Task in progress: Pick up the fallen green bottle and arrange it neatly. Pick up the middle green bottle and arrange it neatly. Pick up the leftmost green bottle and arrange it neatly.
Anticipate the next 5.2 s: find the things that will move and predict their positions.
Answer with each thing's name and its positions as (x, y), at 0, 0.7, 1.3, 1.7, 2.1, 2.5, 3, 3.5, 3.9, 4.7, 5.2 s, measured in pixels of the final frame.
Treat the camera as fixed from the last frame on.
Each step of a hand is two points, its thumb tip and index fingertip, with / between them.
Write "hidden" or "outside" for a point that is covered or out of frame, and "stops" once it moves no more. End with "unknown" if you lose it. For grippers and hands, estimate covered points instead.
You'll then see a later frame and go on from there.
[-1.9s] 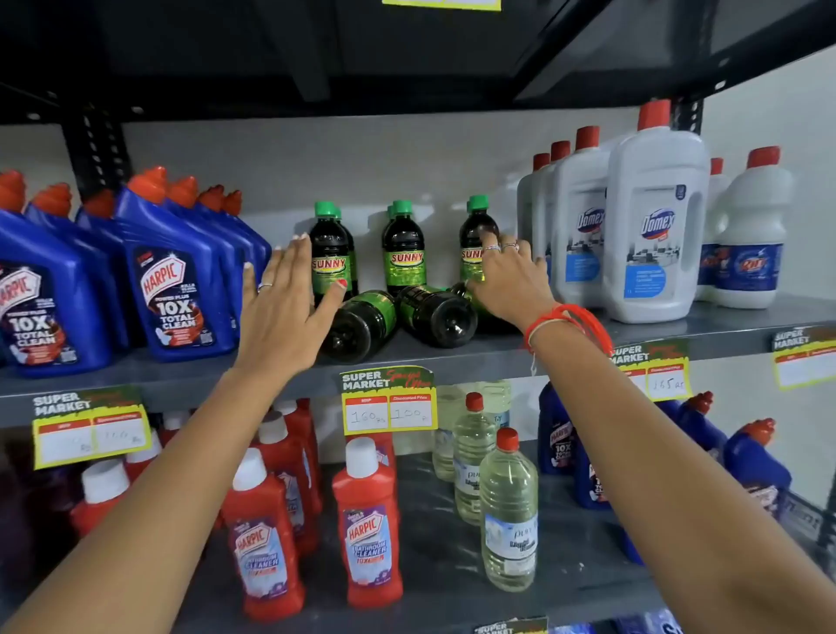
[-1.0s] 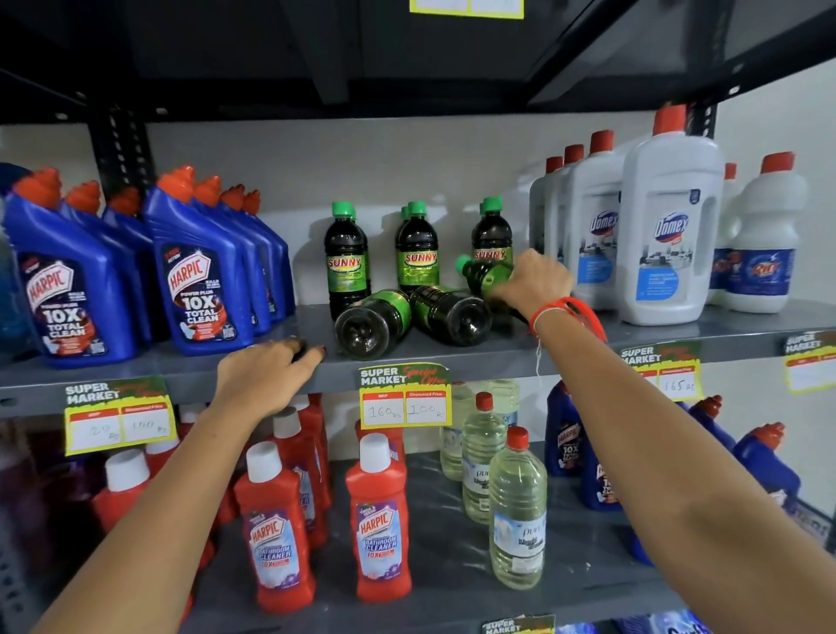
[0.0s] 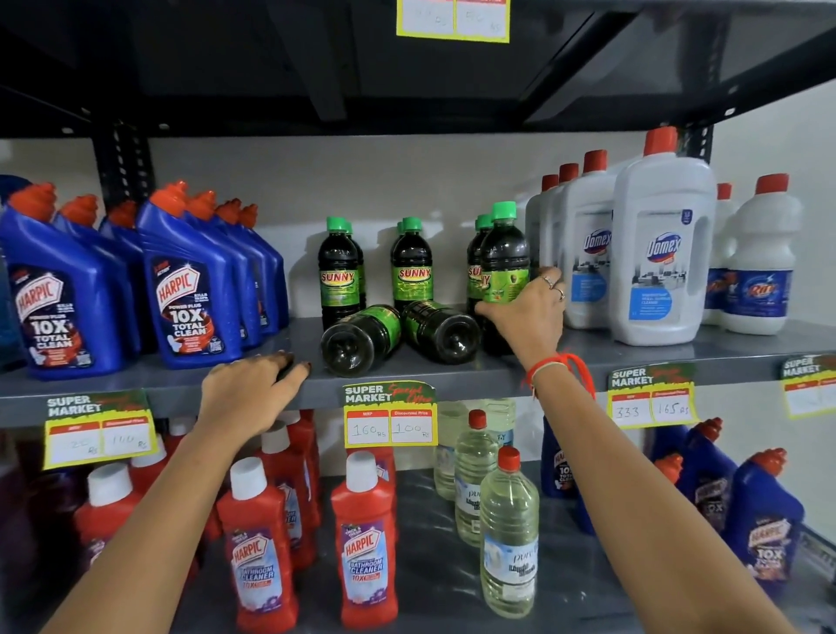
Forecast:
green-capped Sunny bottle: (439, 331) (439, 331) (439, 331) (438, 335) (432, 302) (430, 273) (428, 284) (434, 284) (430, 284) (428, 282) (425, 278)
left hand: (305, 354)/(297, 347) (305, 355)/(298, 345) (302, 356)/(296, 351) (303, 357)/(297, 352) (305, 354)/(298, 350) (304, 354)/(296, 351) (305, 355)/(297, 352) (304, 355)/(296, 350) (303, 357)/(295, 350) (303, 361)/(295, 355) (283, 373)/(276, 371)
right hand: (474, 303)/(543, 277) (474, 307)/(536, 284) (448, 277)/(454, 257) (399, 327)/(435, 311) (401, 288)/(446, 285) (406, 281)/(445, 260) (392, 308)/(465, 263) (399, 305)/(468, 262) (416, 306)/(459, 274) (403, 289)/(447, 253) (325, 321)/(343, 317)

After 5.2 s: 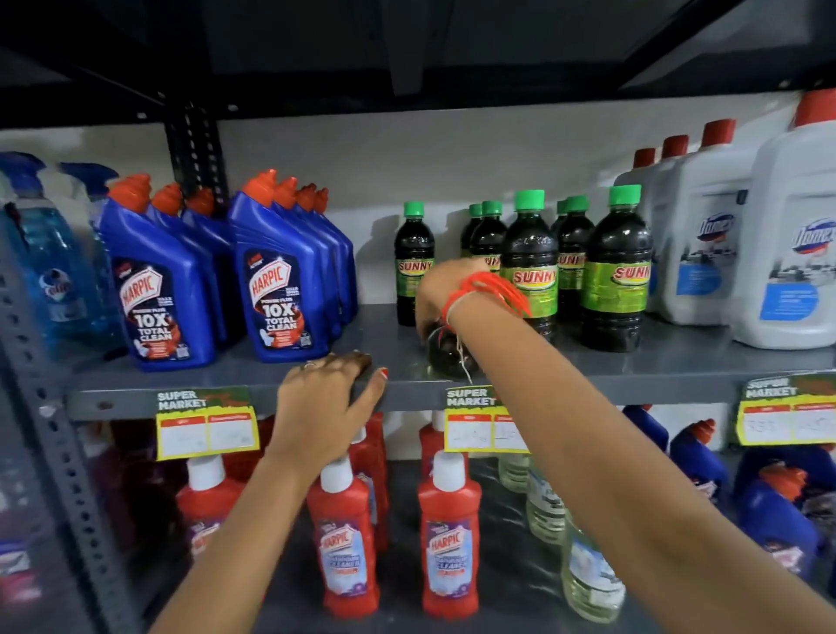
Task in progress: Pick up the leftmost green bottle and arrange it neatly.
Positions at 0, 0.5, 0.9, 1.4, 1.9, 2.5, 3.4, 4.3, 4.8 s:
green-capped Sunny bottle: (451, 345) (459, 342) (436, 254) (419, 282) (422, 281) (426, 278) (423, 278) stops
left hand: (382, 374)/(367, 368) (380, 376)/(361, 385) (381, 377)/(362, 384) (381, 372)/(368, 370) (382, 373)/(368, 370) (380, 373)/(368, 370) (381, 372)/(368, 367) (383, 377)/(366, 373) (504, 378)/(480, 352)
right hand: (417, 317)/(436, 312) (423, 319)/(431, 321) (405, 256)/(457, 213) (403, 292)/(444, 239) (394, 292)/(460, 254) (414, 301)/(460, 260) (398, 322)/(446, 284) (466, 306)/(480, 292) (511, 342)/(561, 284)

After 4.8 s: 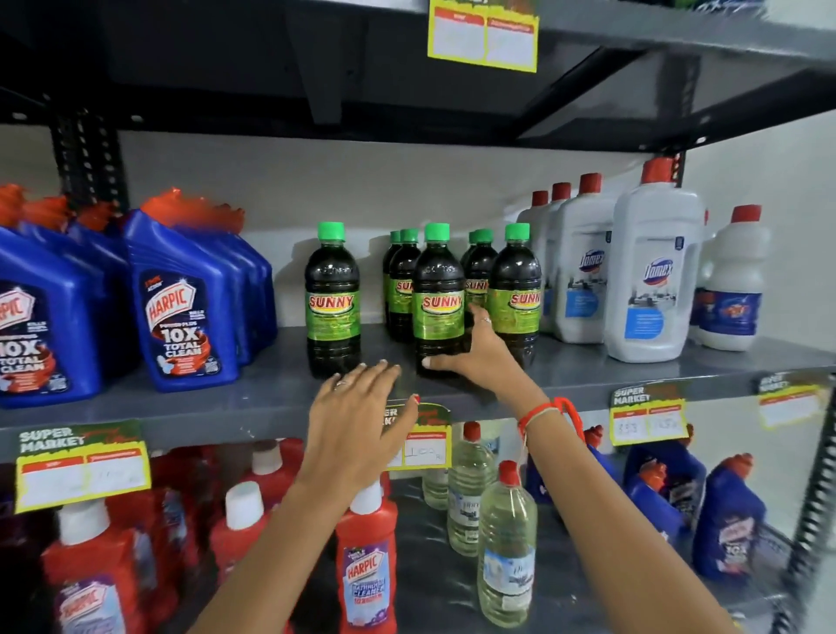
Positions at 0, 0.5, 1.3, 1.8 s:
left hand: (412, 397)/(393, 373) (417, 406)/(399, 394) (420, 403)/(399, 390) (525, 388)/(493, 362)
right hand: (423, 362)/(468, 308) (423, 356)/(454, 312) (461, 328)/(481, 310) (501, 359)/(541, 303)

